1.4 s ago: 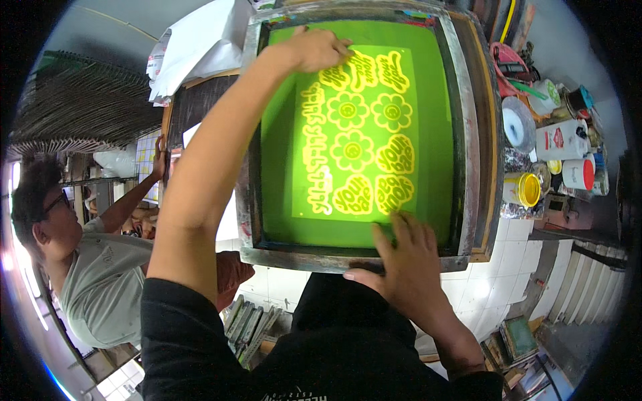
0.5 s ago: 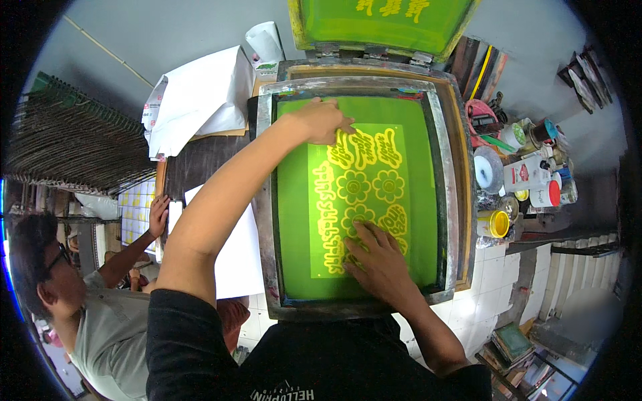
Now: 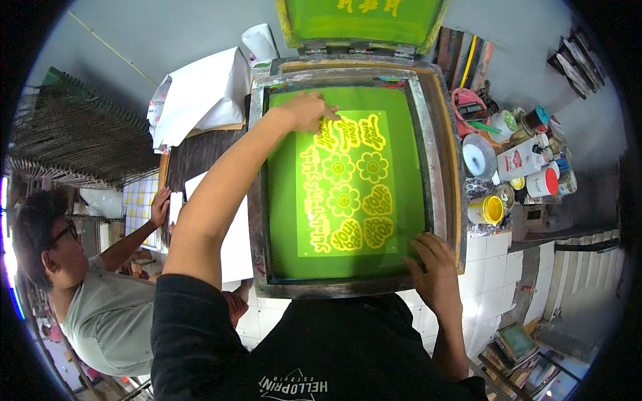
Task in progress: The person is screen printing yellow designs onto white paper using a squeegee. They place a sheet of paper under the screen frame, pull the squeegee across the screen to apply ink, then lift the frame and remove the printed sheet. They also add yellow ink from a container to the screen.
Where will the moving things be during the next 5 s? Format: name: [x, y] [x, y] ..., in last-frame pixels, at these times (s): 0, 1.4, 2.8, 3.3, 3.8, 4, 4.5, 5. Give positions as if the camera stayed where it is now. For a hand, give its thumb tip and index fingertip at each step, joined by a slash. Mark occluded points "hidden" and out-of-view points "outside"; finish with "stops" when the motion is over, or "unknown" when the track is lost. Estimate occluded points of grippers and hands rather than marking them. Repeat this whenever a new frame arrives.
green screen frame with flower outline design: [346, 182] [346, 182] [346, 182] [345, 181] [348, 178] [347, 175] [363, 170] [582, 249]
left hand: [315, 131]/[337, 118] [249, 247]/[233, 230] [249, 236]/[240, 223] [270, 214]/[250, 203] [273, 203]/[257, 192] [270, 198]/[260, 189] [254, 222]/[245, 194] [554, 263]/[563, 211]
right hand: [410, 263]/[416, 244] [449, 254]/[456, 239] [445, 247]/[457, 230] [430, 241]/[454, 228] [422, 233]/[444, 228] [421, 231]/[438, 227] [449, 252]/[456, 239] [504, 339]/[509, 321]

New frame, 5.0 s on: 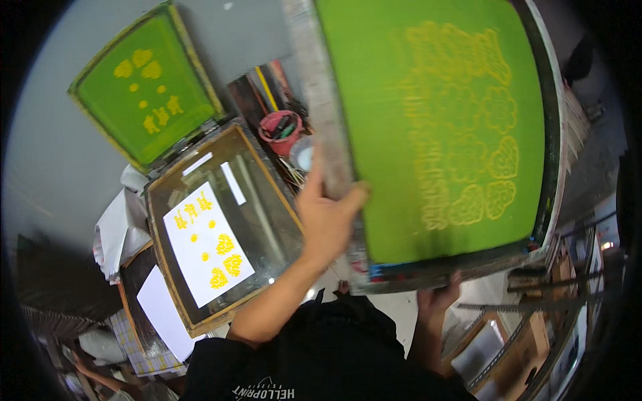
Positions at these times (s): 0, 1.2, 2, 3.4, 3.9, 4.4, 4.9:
green screen frame with flower outline design: [436, 130] [381, 252] hidden hidden hidden hidden hidden
hinged green screen frame with yellow ink: [145, 90] [145, 90] [145, 90] [145, 91] [201, 200] [233, 242] [237, 247]
wooden squeegee with yellow-inked blade: [276, 86] [276, 86] [276, 86] [276, 86] [276, 86] [288, 94] [287, 46]
paper sheet with yellow print: [207, 243] [207, 243] [206, 242] [119, 221] stops
left hand: [362, 179]/[321, 135] [300, 322]/[274, 294] [256, 295]/[252, 287] [119, 260]/[129, 256] [145, 267]/[153, 254] [236, 320]/[232, 316] [237, 317]/[232, 315]
right hand: [450, 278]/[446, 258] [375, 253]/[384, 257] [383, 246]/[382, 246] [132, 36]/[147, 11] [222, 20]/[241, 22] [291, 87]/[291, 86] [291, 46]/[292, 41]

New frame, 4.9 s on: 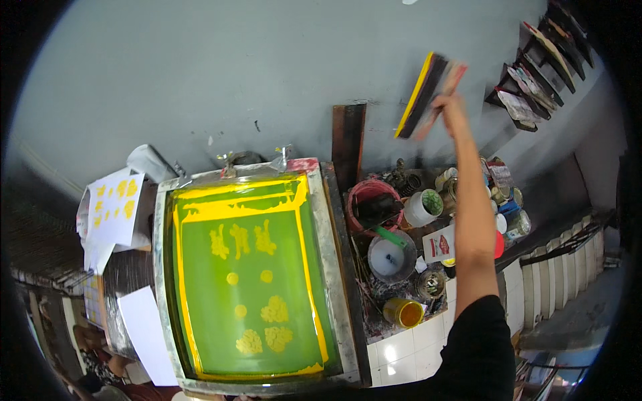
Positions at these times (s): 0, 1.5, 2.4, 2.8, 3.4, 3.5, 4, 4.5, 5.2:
hinged green screen frame with yellow ink: [249, 281] [281, 269] [265, 264] [262, 263] [269, 267] [269, 268] [264, 259] [272, 260] [234, 271]
wooden squeegee with yellow-inked blade: [431, 97] [231, 171] [214, 297] [249, 312] [251, 174] [252, 178] [274, 255] [284, 315] [169, 357]
left hand: [243, 391]/[233, 377] [254, 391]/[255, 382] [247, 383]/[252, 390] [242, 383]/[250, 390] [244, 387]/[249, 394] [244, 387]/[249, 393] [242, 385]/[244, 389] [246, 385]/[249, 390] [196, 396]/[222, 395]
right hand: [435, 100]/[435, 92] [226, 184]/[223, 166] [216, 312]/[200, 303] [255, 324]/[238, 322] [253, 180]/[250, 169] [253, 183]/[252, 174] [270, 264]/[271, 250] [276, 320]/[282, 313] [254, 393]/[242, 393]

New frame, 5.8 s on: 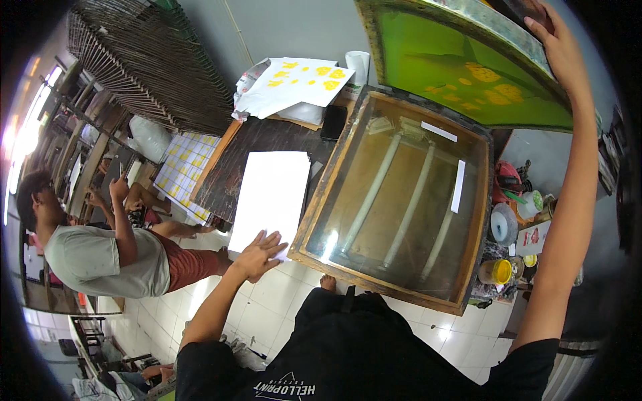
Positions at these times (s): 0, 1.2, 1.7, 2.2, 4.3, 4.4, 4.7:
hinged green screen frame with yellow ink: [466, 65] hidden [465, 61] hidden [412, 188] stops
wooden squeegee with yellow-inked blade: [530, 12] hidden hidden hidden [434, 116] [433, 115] [441, 110]
white paper sheet: [272, 203] [363, 205] [416, 188] [425, 179] hidden hidden hidden
left hand: [277, 261]/[282, 237] [400, 199]/[396, 167] [452, 183]/[448, 156] [469, 163]/[456, 133] [351, 274]/[366, 275] stops

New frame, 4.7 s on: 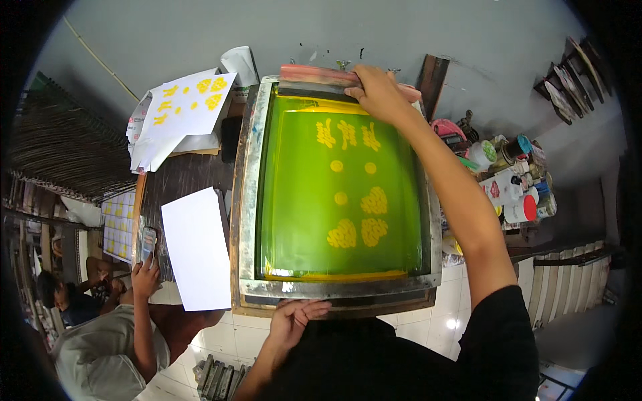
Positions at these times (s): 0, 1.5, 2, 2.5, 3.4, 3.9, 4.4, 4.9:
hinged green screen frame with yellow ink: [339, 188] hidden hidden [376, 26] [367, 19] [365, 136] [340, 178] [338, 182]
wooden squeegee with yellow-inked blade: [347, 85] hidden hidden hidden hidden [394, 15] [349, 86] [346, 107]
white paper sheet: hidden [179, 288] [123, 307] stops
white paper sheet: [197, 249] [197, 249] [203, 254] [263, 250] [335, 181] [366, 231] hidden hidden
left hand: [301, 301]/[316, 300] [148, 270]/[140, 263] [236, 305]/[236, 285] [322, 304]/[321, 285] [382, 156]/[369, 126] [291, 225]/[309, 187] [314, 297]/[319, 303] [314, 293]/[319, 302]

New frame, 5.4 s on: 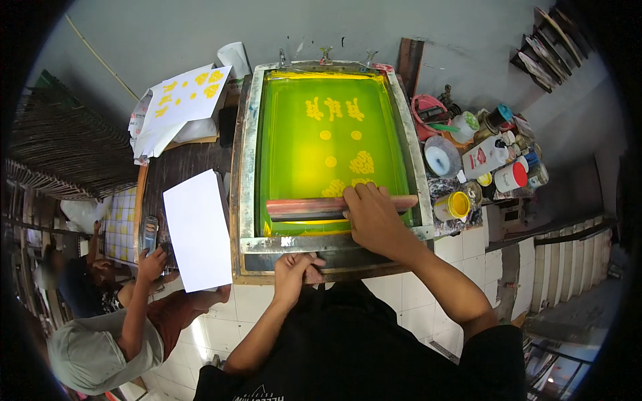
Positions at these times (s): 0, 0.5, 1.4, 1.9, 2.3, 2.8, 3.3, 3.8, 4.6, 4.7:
wooden squeegee with yellow-inked blade: [341, 208] [336, 218] [328, 90] [328, 70] [347, 165] [344, 230] stops
white plastic jug with red label: [485, 157] [485, 157] [485, 157] [485, 157] [485, 157] [485, 157] [486, 159] [484, 153] [412, 73] [401, 67]
left hand: [311, 253]/[316, 262] [303, 259]/[315, 256] [298, 276]/[316, 278] [299, 272]/[315, 271] [311, 260]/[322, 266] [286, 241]/[306, 257] [275, 244]/[293, 248] [277, 251]/[295, 260] [315, 249]/[322, 263] [320, 249]/[323, 258]
right hand: [350, 215]/[349, 202] [339, 231]/[344, 211] [332, 100]/[334, 82] [329, 72]/[333, 63] [364, 176]/[357, 158] [345, 254]/[338, 229] [490, 161]/[508, 150] [489, 147]/[502, 136] [389, 73]/[365, 60] [378, 69]/[351, 60]

